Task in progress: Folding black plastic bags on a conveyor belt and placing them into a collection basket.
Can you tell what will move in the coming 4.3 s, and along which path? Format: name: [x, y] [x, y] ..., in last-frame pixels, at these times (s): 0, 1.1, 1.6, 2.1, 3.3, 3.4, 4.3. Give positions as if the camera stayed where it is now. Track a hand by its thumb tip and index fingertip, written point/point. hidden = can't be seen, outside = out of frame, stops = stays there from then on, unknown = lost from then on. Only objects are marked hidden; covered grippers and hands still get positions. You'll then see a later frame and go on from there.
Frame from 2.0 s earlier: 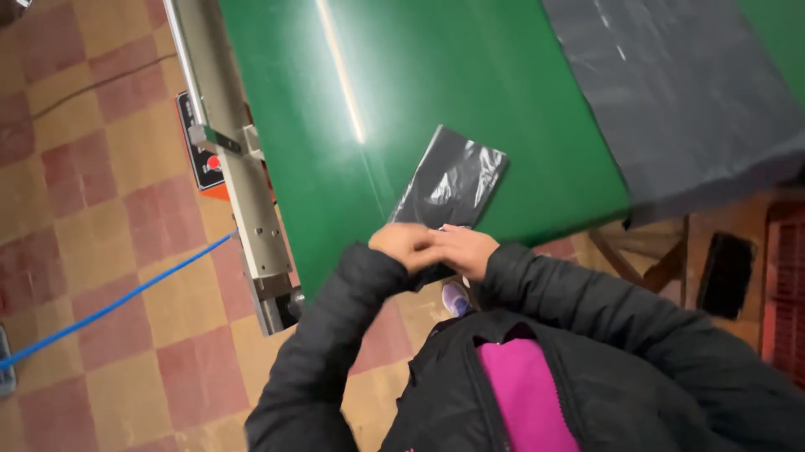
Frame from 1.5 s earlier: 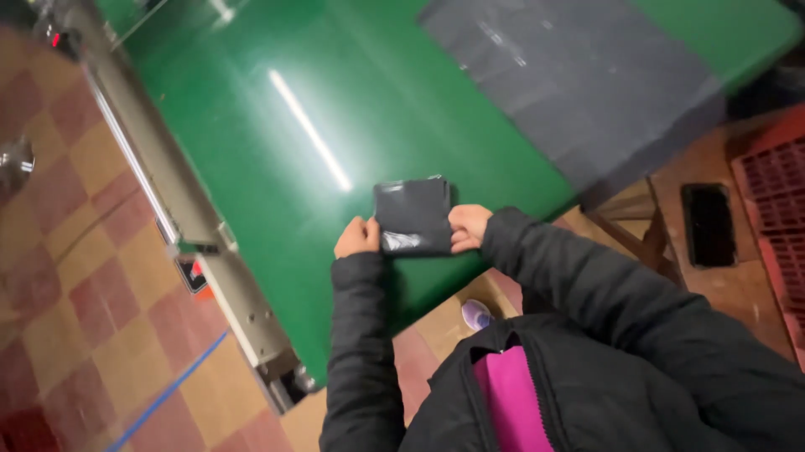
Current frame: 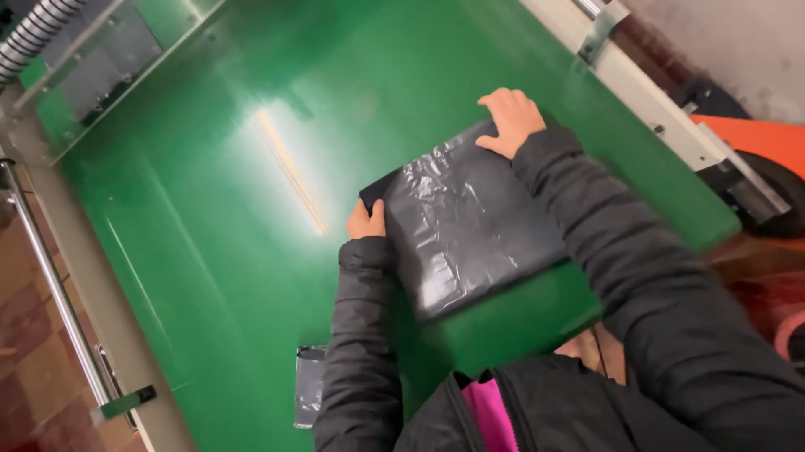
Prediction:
black plastic bag: [463, 220] [484, 236] [512, 262] [534, 279] [337, 325] [346, 320] outside
left hand: [378, 199]/[369, 193] [448, 290]/[439, 281] [478, 251]/[476, 249] [510, 236]/[489, 234] [332, 298]/[302, 296] [336, 298]/[308, 295] [487, 332]/[484, 314]
right hand: [481, 140]/[485, 105] [491, 279]/[478, 257] [539, 262]/[530, 254] [567, 246]/[567, 248] [360, 309]/[362, 269] [362, 316]/[354, 271] outside

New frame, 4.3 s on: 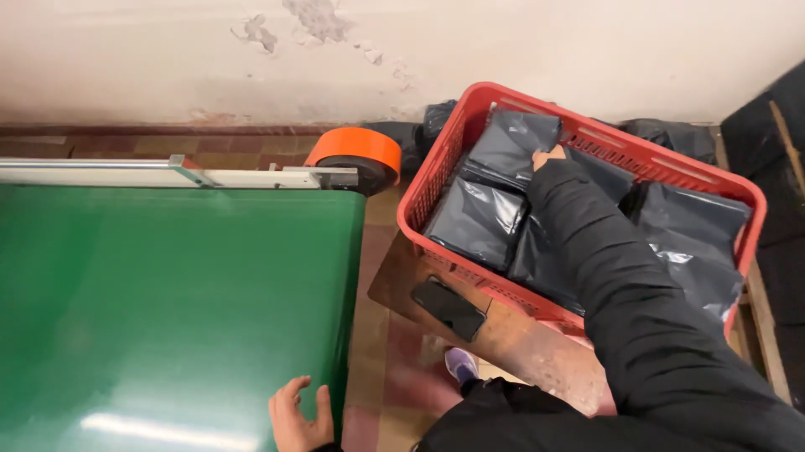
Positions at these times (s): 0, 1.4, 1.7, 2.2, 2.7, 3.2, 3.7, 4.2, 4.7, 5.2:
left hand: [324, 386]/[305, 376] outside outside outside outside outside outside outside outside outside
right hand: [538, 149]/[546, 143] outside outside outside outside outside outside outside outside outside

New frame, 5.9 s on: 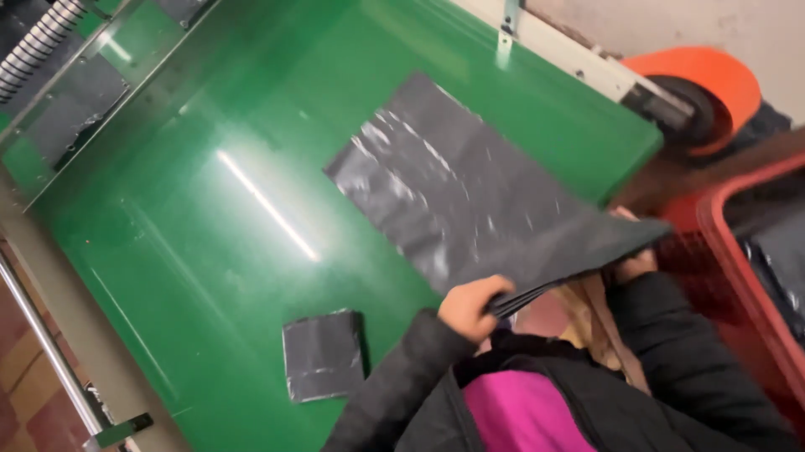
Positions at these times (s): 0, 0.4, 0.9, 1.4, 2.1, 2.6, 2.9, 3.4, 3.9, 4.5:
black plastic bag: [323, 357] [323, 357] [323, 357] [323, 357] [323, 357] [323, 357] [323, 357] [314, 357] [304, 358] hidden
black plastic bag: [478, 201] [415, 182] [421, 176] [413, 190] [428, 201] [462, 218] [475, 255] [243, 351] [253, 344] [432, 314]
left hand: [495, 303]/[506, 285] [345, 181]/[344, 179] [381, 182]/[358, 168] [324, 227]/[362, 205] [425, 261]/[419, 259] [432, 216]/[419, 219] [442, 247]/[427, 244] [207, 348]/[189, 350] [247, 333]/[219, 335] [410, 307]/[402, 289]
right hand: [605, 232]/[601, 215] [462, 115]/[460, 110] [431, 122]/[430, 104] [473, 172]/[463, 167] [438, 263]/[420, 245] [491, 226]/[483, 226] [500, 252]/[497, 245] [285, 337]/[282, 310] [280, 336]/[282, 303] [455, 307]/[448, 275]

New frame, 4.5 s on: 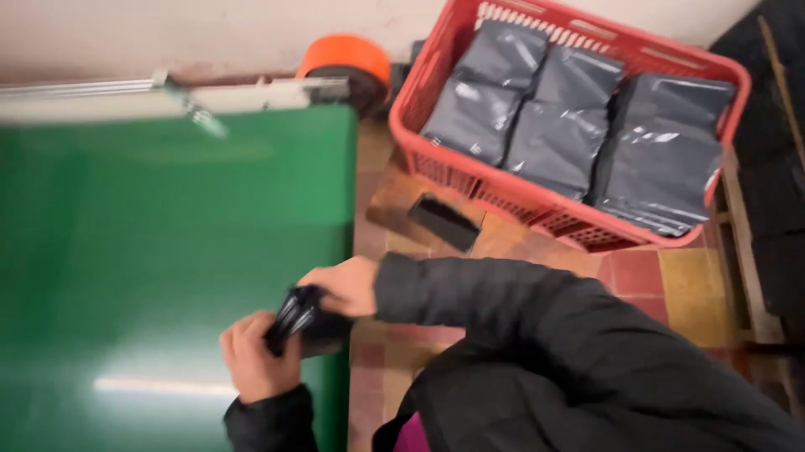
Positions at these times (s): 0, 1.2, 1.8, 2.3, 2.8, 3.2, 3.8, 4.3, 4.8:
black plastic bag: [308, 320] [490, 88] hidden hidden hidden hidden hidden hidden hidden
left hand: [289, 332]/[265, 320] [514, 94]/[506, 63] [370, 429]/[322, 425] outside outside outside outside outside outside
right hand: [323, 302]/[300, 285] [539, 61]/[531, 76] [390, 377]/[356, 365] [361, 420]/[327, 428] [262, 433]/[249, 428] outside outside outside outside

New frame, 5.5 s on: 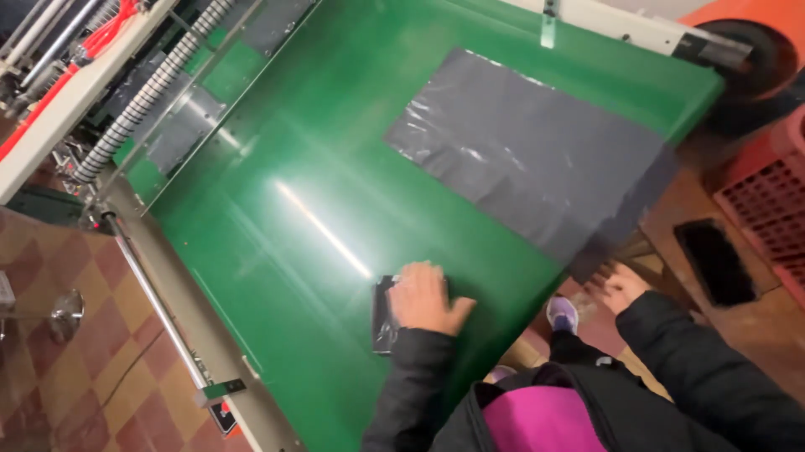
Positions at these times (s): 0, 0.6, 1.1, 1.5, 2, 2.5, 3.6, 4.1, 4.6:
black plastic bag: [395, 314] [387, 271] [387, 271] [387, 271] [387, 271] [387, 271] [387, 271] hidden hidden
black plastic bag: [535, 157] [534, 142] [484, 134] [492, 133] [504, 134] [498, 127] [572, 131] [428, 187] [455, 204]
left hand: [465, 304]/[436, 276] [548, 208]/[553, 194] [412, 121]/[406, 128] [472, 107]/[450, 95] [424, 159]/[439, 152] [487, 181]/[483, 175] [510, 144]/[502, 130] [383, 185]/[363, 180] [427, 200]/[402, 189]
right hand: [596, 281]/[585, 258] [664, 166]/[663, 133] [507, 41]/[511, 14] [491, 44]/[484, 36] [575, 86]/[563, 82] [546, 107]/[535, 101] [570, 131]/[572, 105] [432, 195]/[435, 181] [455, 208]/[466, 166]

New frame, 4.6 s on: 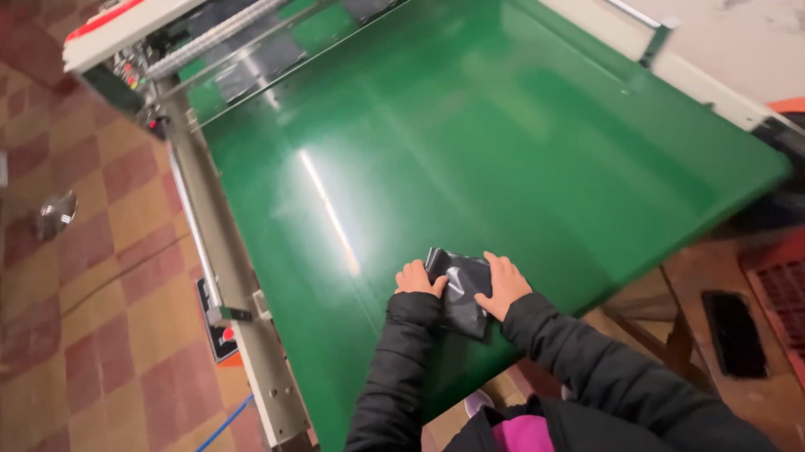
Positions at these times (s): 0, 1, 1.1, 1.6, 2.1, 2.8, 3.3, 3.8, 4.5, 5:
black plastic bag: [462, 289] outside outside outside hidden hidden hidden hidden hidden hidden
black plastic bag: hidden hidden hidden hidden [335, 198] [383, 310] [395, 335] [395, 334] [400, 360] [381, 330]
left hand: [446, 280]/[422, 264] [692, 339]/[712, 317] [680, 338]/[696, 315] [635, 339]/[640, 316] [523, 375]/[514, 348] outside [314, 344]/[314, 346] [312, 328]/[306, 334] [330, 358]/[362, 342] [301, 371]/[303, 350]
right hand: [478, 293]/[492, 254] outside outside outside unknown

